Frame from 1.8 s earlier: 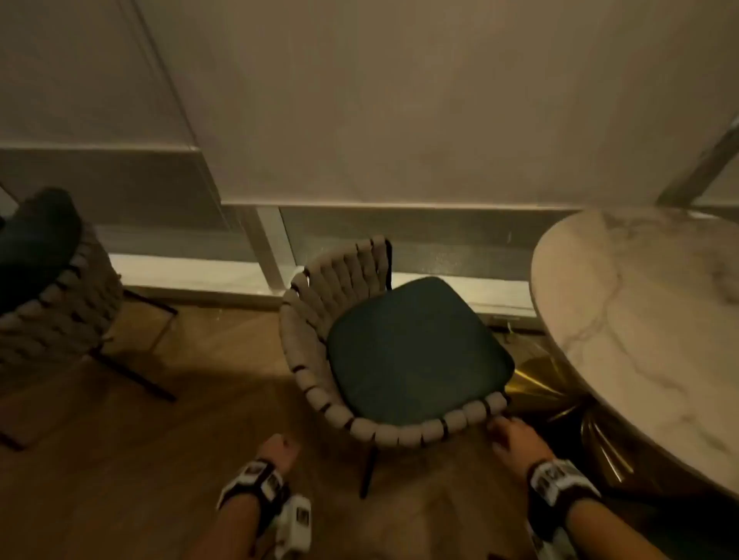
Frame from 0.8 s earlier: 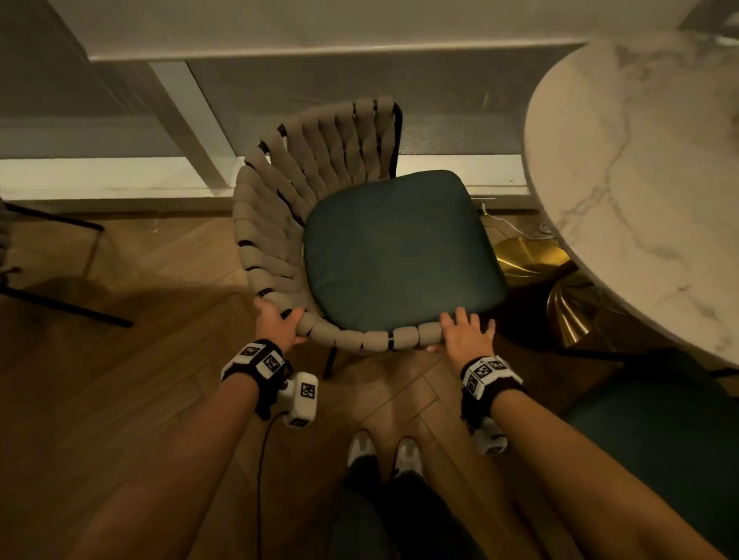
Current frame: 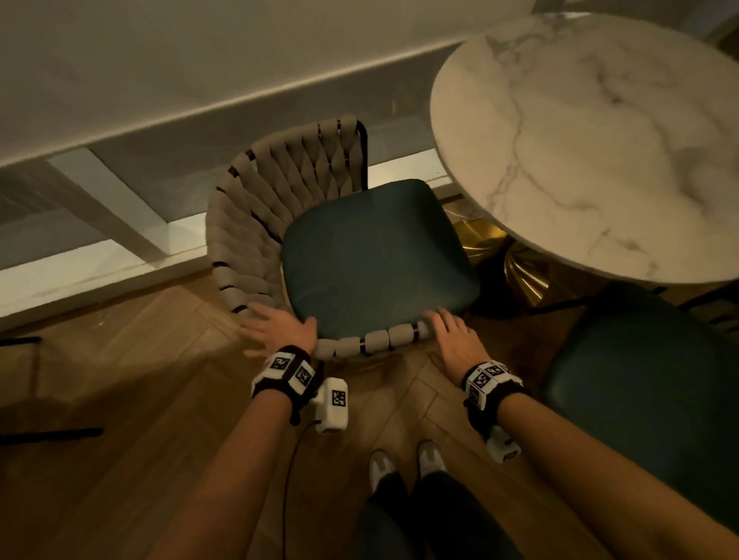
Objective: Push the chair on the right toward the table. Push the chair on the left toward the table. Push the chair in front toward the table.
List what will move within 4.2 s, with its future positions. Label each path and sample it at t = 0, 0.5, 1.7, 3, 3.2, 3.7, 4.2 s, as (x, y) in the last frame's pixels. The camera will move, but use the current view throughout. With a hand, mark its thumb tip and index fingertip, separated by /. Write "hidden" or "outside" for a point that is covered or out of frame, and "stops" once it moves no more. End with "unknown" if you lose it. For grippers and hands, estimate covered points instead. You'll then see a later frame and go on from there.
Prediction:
woven chair with green seat: (658, 404) (658, 404) outside (729, 424) (718, 417) outside outside
left hand: (310, 320)/(252, 308) (568, 402)/(563, 360) (671, 494)/(703, 485) (671, 469)/(669, 453) outside outside outside
right hand: (429, 352)/(427, 312) outside outside outside outside outside outside

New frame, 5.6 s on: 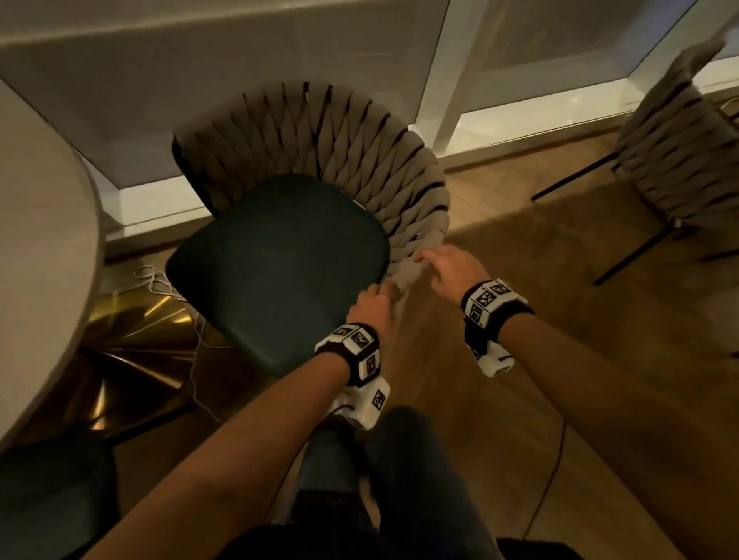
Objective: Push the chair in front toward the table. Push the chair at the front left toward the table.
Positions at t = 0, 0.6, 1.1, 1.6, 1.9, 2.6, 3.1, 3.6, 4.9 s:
woven chair with green seat: (52, 502) (52, 502) (52, 502) (52, 502) (52, 502) (52, 502) (52, 502) outside outside
woven chair with green seat: (309, 237) (268, 254) (258, 243) (262, 242) (258, 239) (252, 224) (293, 220) stops
left hand: (393, 318)/(392, 290) (368, 331)/(351, 296) (291, 371)/(288, 331) (275, 365)/(265, 331) (273, 352)/(271, 323) (271, 338)/(263, 310) (142, 533)/(78, 520) outside outside
right hand: (436, 276)/(419, 260) (397, 270)/(375, 256) (347, 318)/(338, 302) (322, 349)/(307, 308) (307, 345)/(300, 316) (300, 331)/(301, 307) (177, 449)/(136, 431) outside outside

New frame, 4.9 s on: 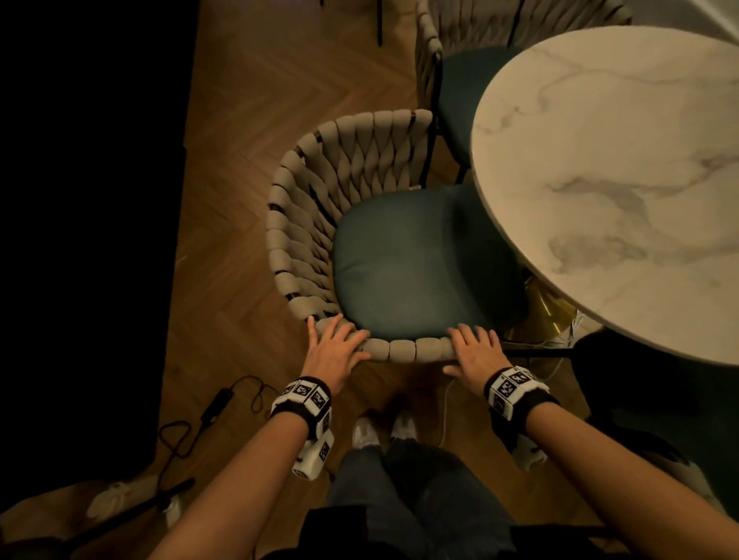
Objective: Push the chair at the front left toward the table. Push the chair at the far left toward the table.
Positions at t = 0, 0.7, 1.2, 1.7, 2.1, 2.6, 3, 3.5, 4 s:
woven chair with green seat: (473, 75) (473, 75) (473, 75) (473, 75) (473, 75) (473, 75) (495, 44) (511, 42) (503, 45)
woven chair with green seat: (387, 248) (426, 230) stops
left hand: (369, 350)/(367, 335) (218, 328)/(220, 310) unknown
right hand: (444, 366)/(448, 329) (257, 357)/(250, 330) unknown

